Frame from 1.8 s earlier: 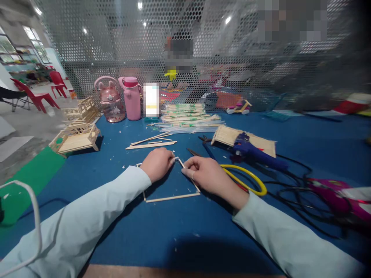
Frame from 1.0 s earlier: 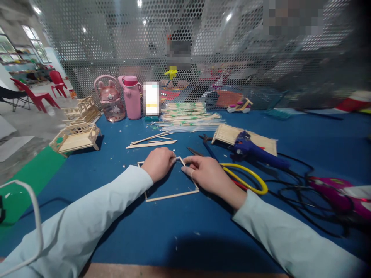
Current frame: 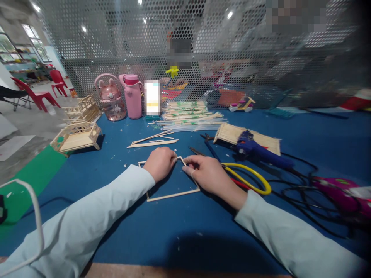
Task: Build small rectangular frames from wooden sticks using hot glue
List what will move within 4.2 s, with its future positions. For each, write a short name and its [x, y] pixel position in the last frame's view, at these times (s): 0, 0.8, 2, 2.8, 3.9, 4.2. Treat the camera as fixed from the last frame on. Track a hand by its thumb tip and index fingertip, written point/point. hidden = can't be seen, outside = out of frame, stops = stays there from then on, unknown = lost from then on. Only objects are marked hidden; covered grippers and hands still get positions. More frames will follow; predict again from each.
right hand: [210, 167]/[208, 167] [209, 167]/[208, 168] [209, 164]/[207, 165] [209, 167]/[203, 161] [209, 168]/[201, 159] [209, 169]/[202, 163]

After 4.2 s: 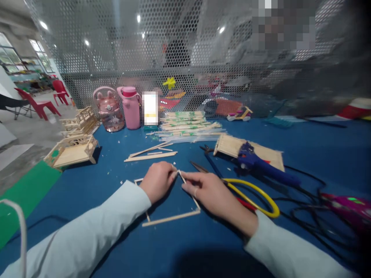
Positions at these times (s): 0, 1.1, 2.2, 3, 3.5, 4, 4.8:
three-sided wooden stick frame: [171, 185] [188, 183] [168, 182] [171, 179] [170, 179] [171, 183] [168, 186]
left hand: [200, 174]/[203, 176] [204, 178]/[208, 183] [161, 166]/[164, 168] [175, 187]/[177, 174] [174, 189]/[182, 190] [179, 193]/[186, 195] [182, 208]/[183, 166]

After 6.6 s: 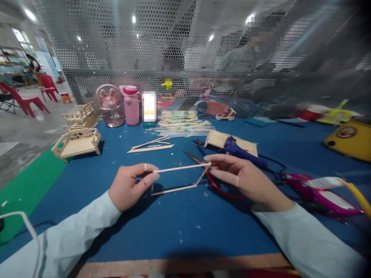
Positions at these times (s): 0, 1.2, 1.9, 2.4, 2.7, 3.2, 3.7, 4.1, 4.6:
three-sided wooden stick frame: [180, 173] [174, 168] [175, 167] [174, 166] [169, 165] [166, 170] [165, 172] stops
small bunch of long wooden sticks: [151, 149] [151, 149] [165, 159] [166, 160] stops
left hand: [183, 175]/[185, 175] [178, 164]/[180, 168] [180, 164]/[182, 167] [178, 161]/[180, 165] [178, 157]/[177, 163] [171, 163]/[170, 167] [174, 167]/[170, 171] [161, 167]/[165, 163] [160, 176]/[164, 165]

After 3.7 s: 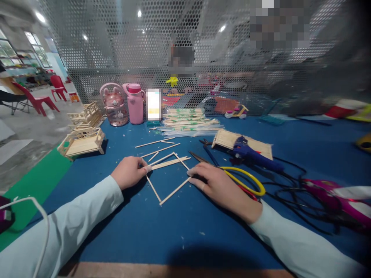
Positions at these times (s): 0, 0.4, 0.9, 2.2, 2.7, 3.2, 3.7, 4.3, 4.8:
three-sided wooden stick frame: [168, 171] [165, 171] [165, 171] [173, 180] [170, 179] stops
small bunch of long wooden sticks: [169, 163] [169, 163] [169, 163] [165, 168] [166, 167] [168, 171] stops
left hand: [177, 167]/[173, 171] [164, 167]/[168, 163] [163, 176]/[167, 165] [189, 160]/[190, 153] [191, 175]/[183, 173] [181, 179]/[178, 178] [195, 214]/[191, 196] [183, 186]/[184, 181] [177, 186]/[180, 178]
right hand: [215, 178]/[213, 178] [214, 185]/[208, 179] [228, 190]/[225, 189] [217, 176]/[209, 161] [215, 168]/[208, 168] [216, 176]/[205, 176] [210, 183]/[200, 189] [214, 182]/[204, 188] [217, 161]/[203, 158]

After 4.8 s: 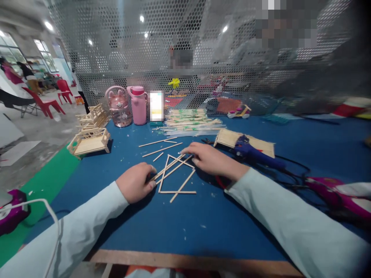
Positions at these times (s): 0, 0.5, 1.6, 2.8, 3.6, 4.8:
left hand: [181, 184]/[183, 177] [182, 185]/[179, 183] [173, 179]/[187, 172] [179, 177]/[185, 172] [201, 173]/[203, 160] [175, 178]/[180, 178]
right hand: [219, 160]/[206, 157] [213, 156]/[207, 158] [212, 196]/[214, 204] [214, 164]/[216, 164] [215, 165]/[214, 167] [268, 146]/[265, 136]

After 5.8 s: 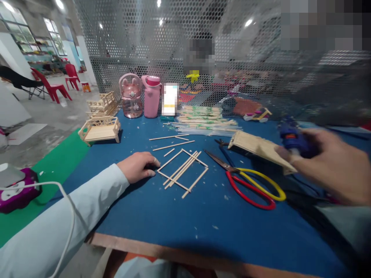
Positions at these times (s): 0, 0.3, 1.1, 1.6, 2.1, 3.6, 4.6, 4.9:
blue hot glue gun: [242, 150] [212, 144] [191, 160] [189, 162] [188, 163] hidden [190, 162] [190, 162]
left hand: [180, 173]/[185, 168] [177, 172]/[175, 169] [213, 195]/[214, 194] [212, 198]/[212, 201] [213, 196]/[211, 201] stops

